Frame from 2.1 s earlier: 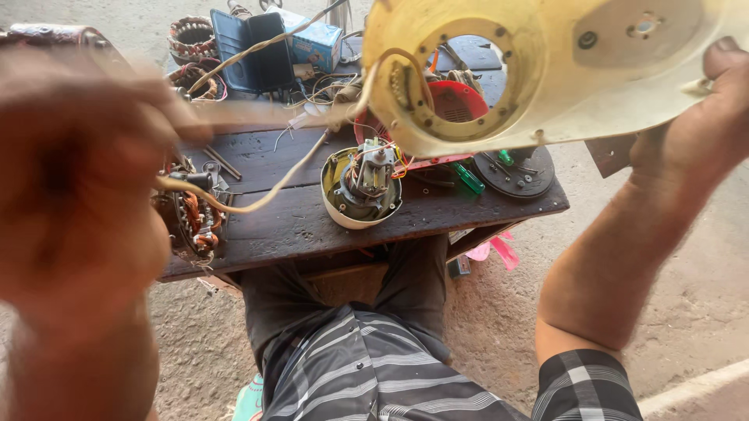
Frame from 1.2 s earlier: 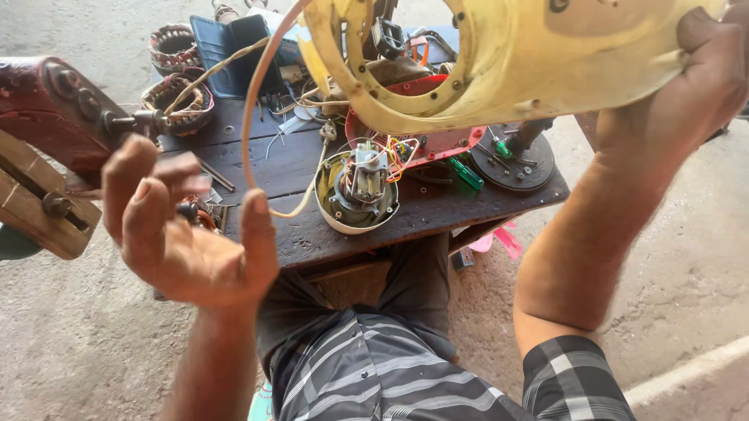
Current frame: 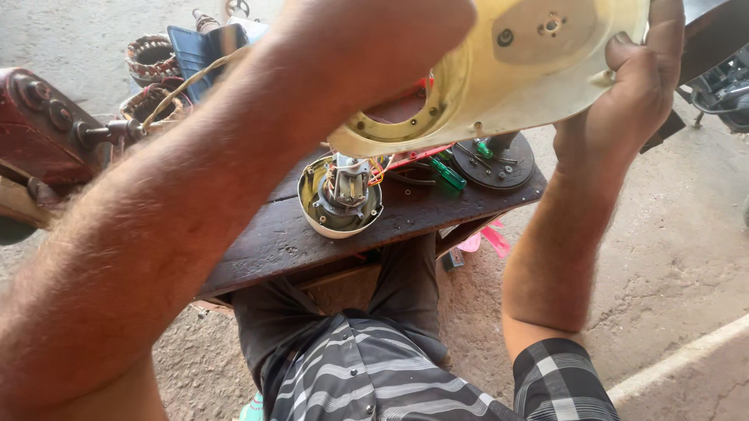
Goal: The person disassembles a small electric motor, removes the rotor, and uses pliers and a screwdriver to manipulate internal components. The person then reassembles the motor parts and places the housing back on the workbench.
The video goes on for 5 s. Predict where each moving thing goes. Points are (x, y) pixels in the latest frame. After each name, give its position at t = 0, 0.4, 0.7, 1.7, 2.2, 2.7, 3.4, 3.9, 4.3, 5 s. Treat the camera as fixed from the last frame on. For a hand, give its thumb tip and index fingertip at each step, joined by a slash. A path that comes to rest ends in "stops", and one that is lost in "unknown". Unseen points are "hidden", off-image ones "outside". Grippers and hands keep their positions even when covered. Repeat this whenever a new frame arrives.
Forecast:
yellowed plastic mixer housing: (503, 70) (516, 44) (447, 61) (469, 80) (448, 39) (412, 75) (366, 54) (346, 104) (280, 54) (216, 97)
beige power cord with plug: (279, 125) (281, 137) (283, 144) (435, 52) hidden hidden (282, 153) (295, 113) (246, 146) (221, 138)
right hand: (610, 48)/outside (591, 29)/outside (615, 52)/outside (620, 72)/outside (603, 50)/outside (594, 37)/outside (549, 32)/outside (532, 63)/outside (427, 18)/outside (280, 32)/(265, 23)

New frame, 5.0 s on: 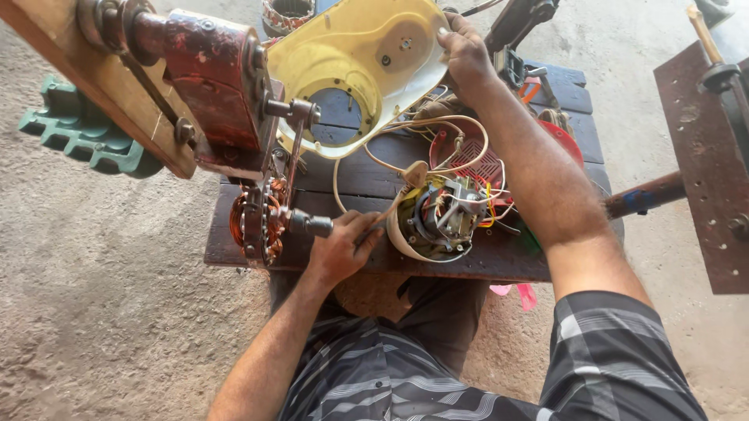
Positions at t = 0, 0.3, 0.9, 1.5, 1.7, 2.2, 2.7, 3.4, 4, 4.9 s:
yellowed plastic mixer housing: (357, 76) (346, 83) (327, 85) (308, 104) stops
beige power cord with plug: (380, 146) (399, 158) (386, 142) (390, 138) (396, 153) (419, 155) stops
small electric motor with wires: (447, 213) (447, 213) (447, 213) (447, 213) (447, 213) (447, 213) (445, 209) (418, 190) (406, 210) (413, 216)
round white motor cover: (424, 230) (424, 230) (424, 230) (424, 230) (424, 230) (424, 230) (436, 231) (445, 227) (461, 235) (473, 229)
left hand: (381, 230)/(375, 217) (386, 238)/(375, 232) (385, 234)/(375, 227) (356, 214)/(364, 230) (356, 220)/(352, 210) (361, 260)/(344, 268) (454, 254)/(449, 186) (449, 210)/(427, 159) (401, 207)/(386, 187) (406, 235)/(392, 203)
right hand: (443, 30)/(431, 15) (408, 16)/(390, 7) (368, 25)/(373, 2) (491, 127)/(488, 113) (554, 191)/(551, 187) (465, 275)/(472, 249) (444, 260)/(463, 226) (442, 265)/(474, 224) (465, 265)/(494, 223) (488, 260)/(499, 219)

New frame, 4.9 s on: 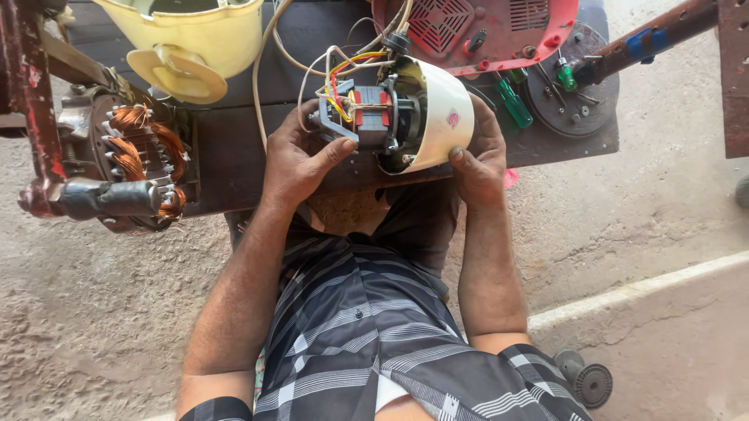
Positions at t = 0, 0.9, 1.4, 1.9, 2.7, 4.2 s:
small electric motor with wires: (363, 115) (342, 76) hidden hidden hidden hidden
round white motor cover: (435, 117) (387, 96) (358, 81) (344, 93) (367, 97) (392, 132)
dark-handled pliers: (480, 96) (480, 96) (480, 96) (464, 99) (525, 110) (472, 159)
small black toothed coupler: hidden hidden (384, 76) (355, 85) (381, 86) hidden
left hand: (351, 142)/(331, 102) (346, 143)/(374, 69) (372, 125)/(356, 55) (360, 132)/(330, 67) (368, 143)/(352, 76) (388, 155)/(397, 109)
right hand: (454, 154)/(467, 98) (416, 125)/(422, 88) (480, 104)/(489, 87) (447, 118)/(465, 109) (504, 169)/(500, 160) (478, 190)/(492, 177)

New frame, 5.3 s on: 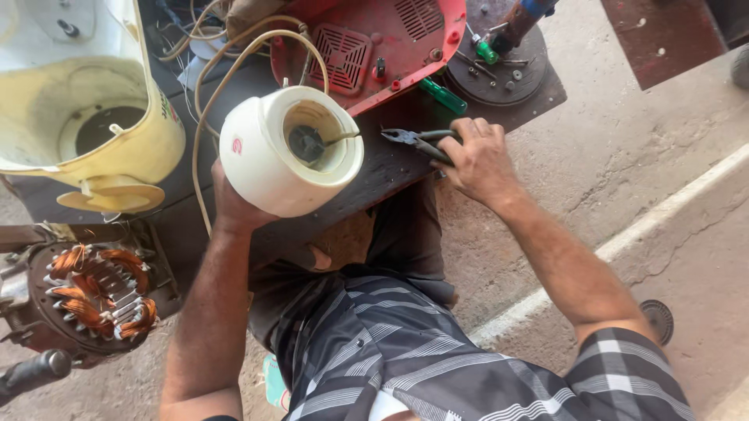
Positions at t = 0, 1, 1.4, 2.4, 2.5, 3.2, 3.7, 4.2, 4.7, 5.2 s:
round white motor cover: (290, 151) (288, 159) (287, 156) (298, 145) (295, 142) (305, 153) (297, 147) (288, 143) (282, 154) (296, 176)
long green-handled screwdriver: (433, 90) (477, 178) (455, 186) (459, 200) (457, 199) (455, 221) (459, 210) (446, 212) (465, 117) (473, 94)
left hand: (309, 184)/(278, 137) (304, 191)/(282, 149) (308, 187)/(279, 142) (321, 181)/(296, 146) (319, 177)/(292, 145) (318, 192)/(290, 150) (316, 186)/(293, 149) (309, 184)/(276, 145) (302, 193)/(261, 137) (303, 209)/(270, 149)
right hand: (435, 165)/(446, 150) (540, 219)/(547, 177) (548, 233)/(556, 175) (547, 269)/(532, 209) (541, 273)/(526, 213) (533, 279)/(520, 231) (554, 285)/(522, 228) (499, 271)/(492, 234) (498, 185)/(509, 165) (471, 101)/(481, 79)

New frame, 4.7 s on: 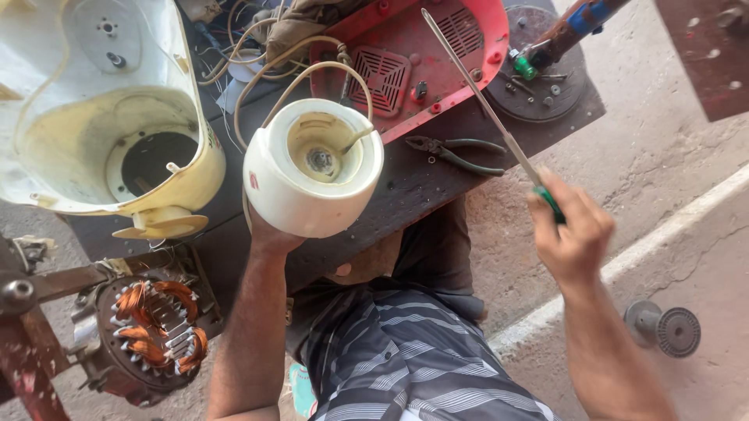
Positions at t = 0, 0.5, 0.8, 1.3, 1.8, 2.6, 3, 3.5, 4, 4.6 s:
round white motor cover: (312, 167) (328, 189) (328, 196) (331, 226) (196, 82) (106, 159) (101, 144) (100, 168) stops
long green-handled screwdriver: (497, 123) (503, 100) (490, 149) stops
red vented base cover: (412, 64) (412, 64) (412, 64) (412, 64) (412, 64) (412, 64) (412, 64) (412, 64) (403, 67) (464, 16)
left hand: (331, 206)/(289, 150) (333, 222)/(299, 162) (336, 227)/(315, 175) (342, 241)/(318, 174) (353, 250)/(326, 178) (356, 252)/(322, 164) (356, 249)/(320, 168) (354, 255)/(325, 176) (354, 249)/(327, 175) (350, 248)/(322, 172)
right hand: (532, 194)/(544, 173) (500, 104)/(511, 81) (408, 225)/(422, 115) (355, 273)/(341, 170) outside (75, 63)/(92, 48) (132, 59)/(128, 56) (173, 75)/(149, 41) (426, 139)/(408, 117) (442, 97)/(447, 94)

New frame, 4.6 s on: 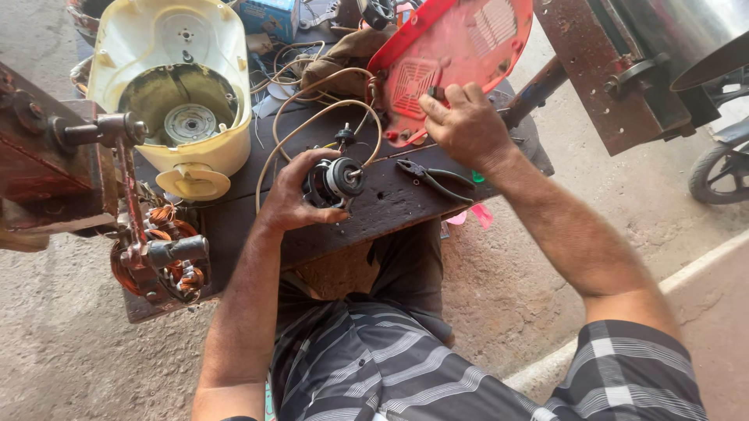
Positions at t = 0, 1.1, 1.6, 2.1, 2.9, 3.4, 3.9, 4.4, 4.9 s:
small electric motor with wires: (334, 182) (336, 190) (336, 187) (334, 184) (317, 193) (332, 188) (357, 201) (363, 205) (363, 206)
red vented base cover: (451, 61) (336, 35) (259, 40) (217, 43) (175, 61) (189, 123) stops
left hand: (348, 218)/(339, 155) (347, 226)/(340, 162) (348, 224)/(339, 160) (347, 223)/(337, 156) (347, 224)/(337, 150) (347, 223)/(335, 158) (368, 228)/(361, 153) (367, 233)/(367, 157) (365, 237)/(366, 161)
right hand: (433, 122)/(438, 121) (427, 67)/(413, 44) unknown

